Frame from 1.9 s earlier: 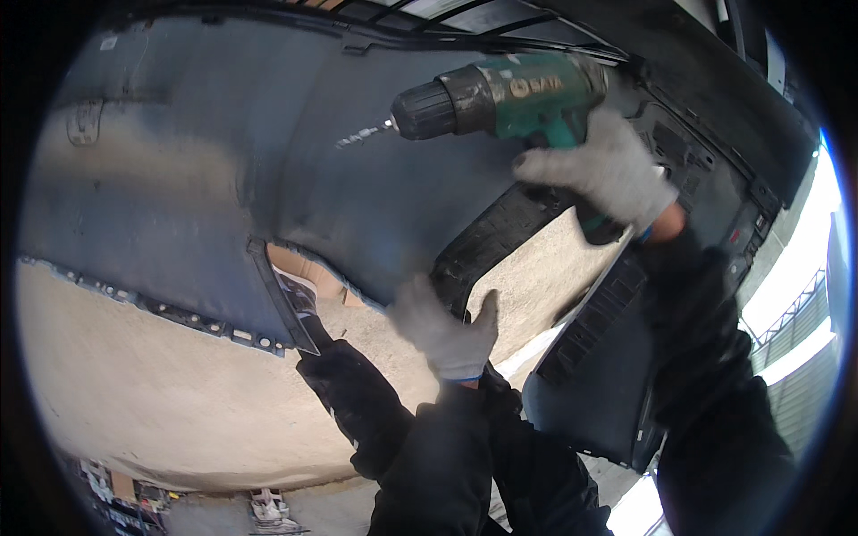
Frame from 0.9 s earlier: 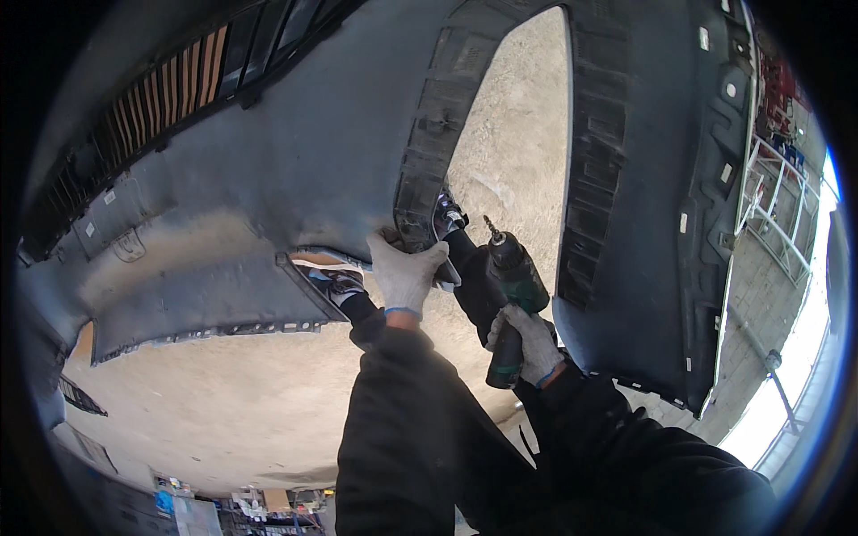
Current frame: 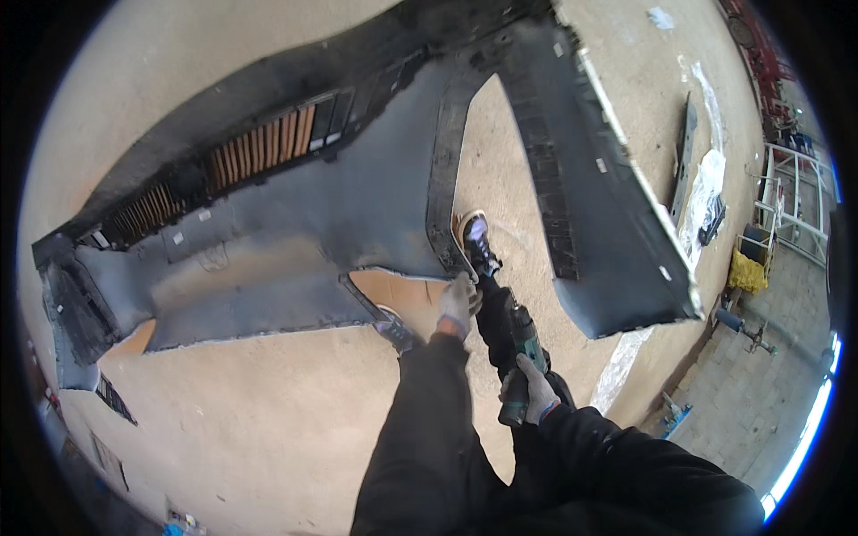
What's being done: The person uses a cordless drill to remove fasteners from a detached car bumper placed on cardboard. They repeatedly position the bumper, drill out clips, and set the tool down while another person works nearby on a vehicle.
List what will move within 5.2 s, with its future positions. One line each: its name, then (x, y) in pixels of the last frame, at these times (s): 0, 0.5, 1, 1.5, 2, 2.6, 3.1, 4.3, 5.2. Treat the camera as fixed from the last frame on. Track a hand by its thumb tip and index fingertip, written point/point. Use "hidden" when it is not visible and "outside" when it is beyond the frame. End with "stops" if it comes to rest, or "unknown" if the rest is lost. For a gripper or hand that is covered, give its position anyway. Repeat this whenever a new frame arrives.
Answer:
green cordless drill: (524, 343) (507, 377) (514, 394) (501, 396) (496, 387) (560, 427) (521, 468) stops
cigarette: hidden hidden hidden (440, 330) (431, 382) (382, 488) outside hidden hidden
left hand: (464, 276)/(470, 282) (310, 408)/(312, 406) (434, 374)/(429, 367) (444, 338)/(435, 335) (436, 384)/(438, 384) (377, 492)/(377, 476) outside unknown
right hand: (517, 358)/(512, 370) (498, 388)/(493, 397) (512, 401)/(497, 409) (501, 403)/(486, 411) (492, 394)/(482, 405) (558, 431)/(546, 441) (522, 465)/(504, 474) (521, 458)/(507, 462) (518, 465)/(506, 475)

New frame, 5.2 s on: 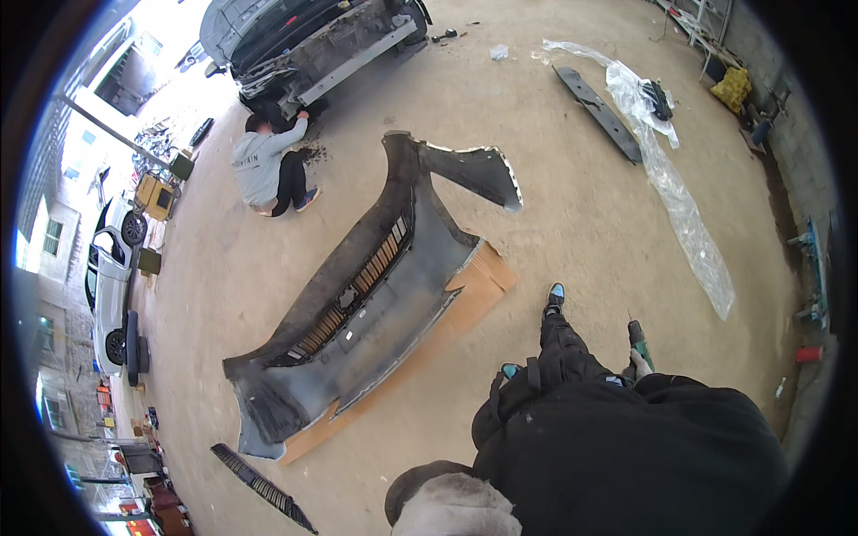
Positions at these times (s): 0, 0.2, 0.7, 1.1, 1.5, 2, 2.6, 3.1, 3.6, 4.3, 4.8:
green cordless drill: (638, 343) (639, 341) (644, 345) (637, 326) (636, 327) (630, 342) (625, 344) (631, 341) (634, 331) (637, 317) (636, 332)
cigarette: hidden hidden (441, 396) (433, 385) (441, 379) (427, 380) (423, 380) (458, 375) (595, 356) (703, 410) (701, 443)
left hand: outside (450, 512)/(475, 489) (453, 429)/(432, 393) (445, 421)/(423, 385) (453, 416)/(428, 382) (445, 414)/(426, 383) (436, 413)/(414, 381) (461, 414)/(447, 374) (516, 443)/(551, 384) outside (461, 497)/(508, 469)
right hand: (633, 346)/(632, 362) (632, 347)/(630, 361) (639, 346)/(635, 357) (634, 332)/(633, 345) (635, 334)/(628, 343) (623, 346)/(623, 355) (620, 345)/(620, 355) (632, 346)/(627, 355) (634, 336)/(635, 346) (636, 328)/(638, 336) (634, 337)/(633, 345)

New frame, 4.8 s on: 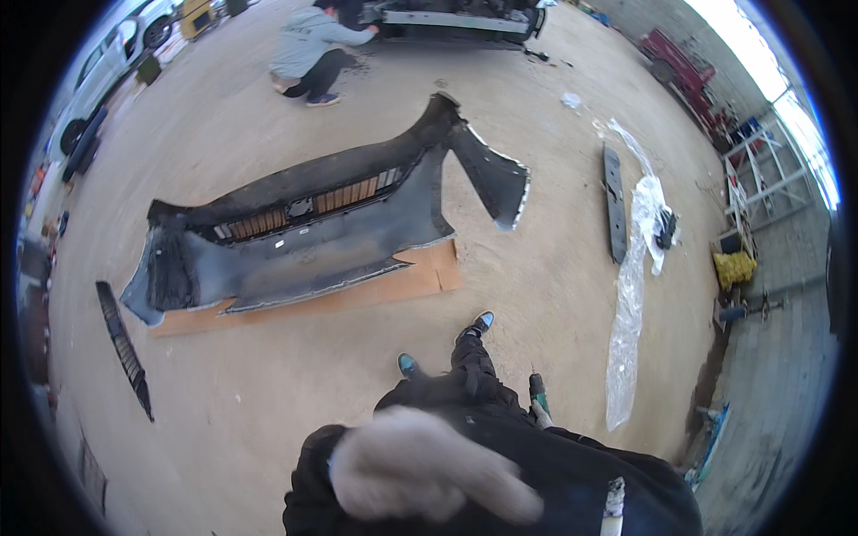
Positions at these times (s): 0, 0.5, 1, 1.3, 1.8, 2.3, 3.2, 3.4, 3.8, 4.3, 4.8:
green cordless drill: (539, 394) (549, 379) (572, 316) (494, 293) (481, 233) (483, 191) (458, 179) (460, 174) (454, 210) (418, 222) (376, 202)
left hand: (386, 478)/(452, 464) (337, 374)/(335, 364) (405, 284)/(412, 287) (424, 240)/(431, 243) (387, 182)/(403, 185) (404, 146)/(410, 146) (434, 124)/(443, 128) (425, 125)/(433, 129) (393, 187)/(400, 187) (372, 208)/(377, 208) (335, 196)/(340, 195)
right hand: (535, 397)/(530, 404) (538, 383)/(535, 392) (544, 335)/(552, 321) (490, 315)/(500, 289) (482, 256)/(485, 226) (475, 209)/(480, 191) (460, 182)/(453, 175) (465, 183)/(456, 172) (461, 221)/(456, 214) (417, 230)/(415, 225) (375, 212)/(372, 209)

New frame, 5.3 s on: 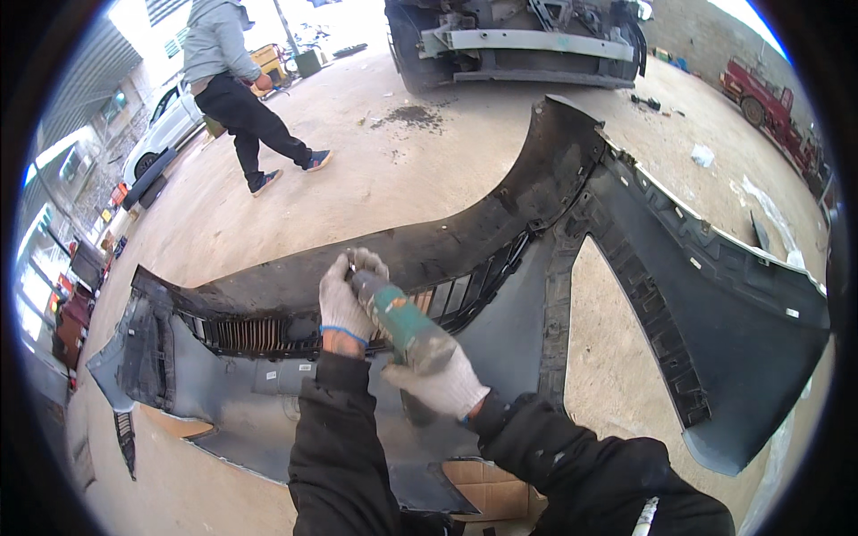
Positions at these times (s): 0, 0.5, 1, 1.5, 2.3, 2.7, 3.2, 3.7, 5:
green cordless drill: (402, 322) (459, 301) (559, 325) (589, 321) (594, 313) (607, 300) (605, 297) (596, 302) (581, 306)
left hand: (339, 254)/(355, 250) (381, 203)/(403, 198) (538, 247)/(549, 246) (571, 258)/(581, 259) (578, 253)/(591, 257) (583, 251)/(590, 250) (577, 247)/(588, 249) (519, 192)/(511, 187) (517, 212)/(511, 198)
right hand: (387, 369)/(394, 342) (431, 344)/(440, 321) (523, 344)/(520, 336) (551, 343)/(565, 328) (582, 338)/(594, 330) (586, 332)/(601, 318) (583, 327)/(600, 313) (597, 319)/(593, 319) (562, 336)/(586, 319)

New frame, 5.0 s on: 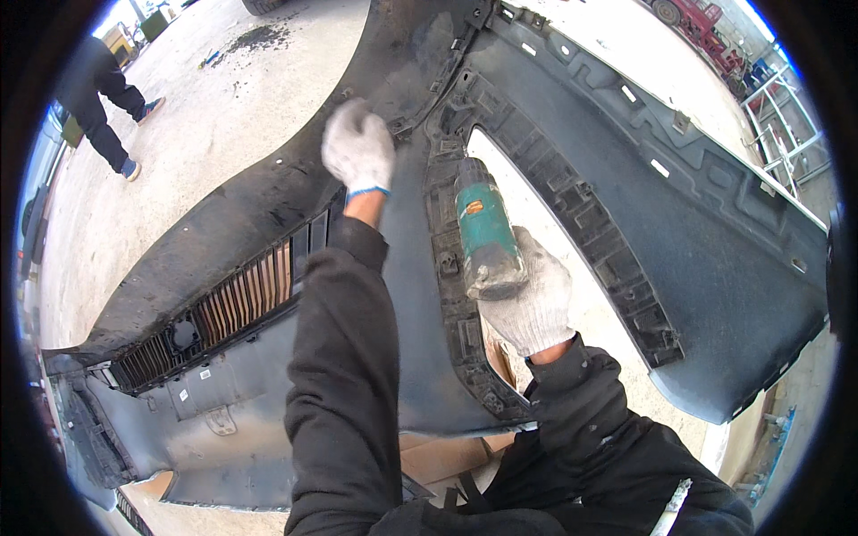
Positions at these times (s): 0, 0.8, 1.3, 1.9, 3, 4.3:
green cordless drill: (485, 228) (481, 235) (478, 238) (476, 225) (474, 287) hidden
detached car bumper: (275, 355) (250, 343) (232, 349) (148, 224) stops
left hand: (373, 114)/(363, 99) (357, 87)/(344, 86) (351, 86)/(348, 84) (353, 97)/(338, 84) (371, 209)/(382, 209) unknown
right hand: (467, 274)/(495, 243) (462, 282)/(495, 247) (464, 284)/(498, 246) (472, 263)/(500, 225) (487, 303)/(476, 289) unknown

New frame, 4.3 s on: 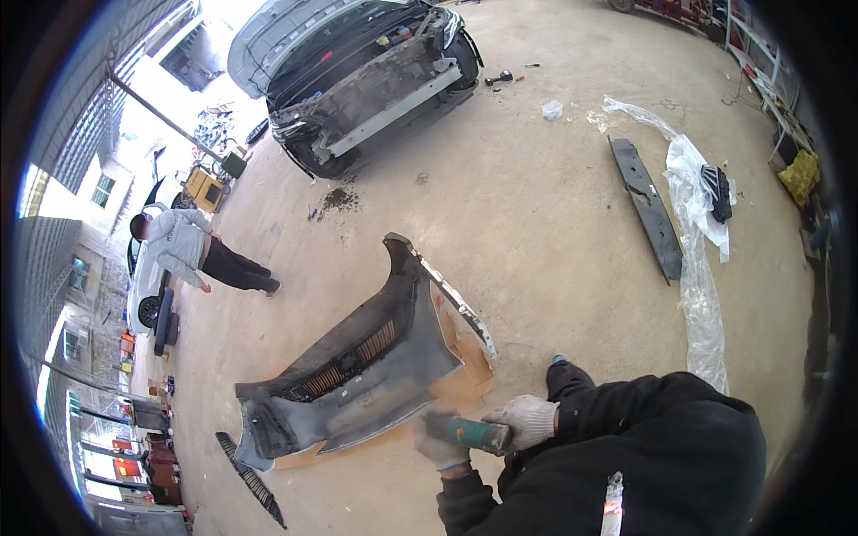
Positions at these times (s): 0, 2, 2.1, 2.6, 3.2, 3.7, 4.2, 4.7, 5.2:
green cordless drill: (475, 434) (495, 234) (495, 230) (500, 227) (517, 201) (516, 211) (488, 191) (464, 174) (443, 162)
cigarette: (613, 505) (655, 152) (647, 145) (526, 150) (512, 117) (497, 113) (480, 43) outside outside
left hand: (411, 420)/(430, 412) (440, 239)/(447, 241) (441, 235)/(448, 237) (441, 230)/(448, 234) (468, 207)/(476, 214) (471, 211)/(479, 214) (483, 243)/(482, 249) (456, 208)/(452, 214) (489, 169)/(487, 177)
right hand: (500, 449)/(491, 426) (536, 5)/(535, 2) (533, 5)/(532, 2) (514, 91)/(512, 88) (500, 77)/(497, 74) (491, 69)/(489, 66) (473, 17)/(471, 13) outside outside

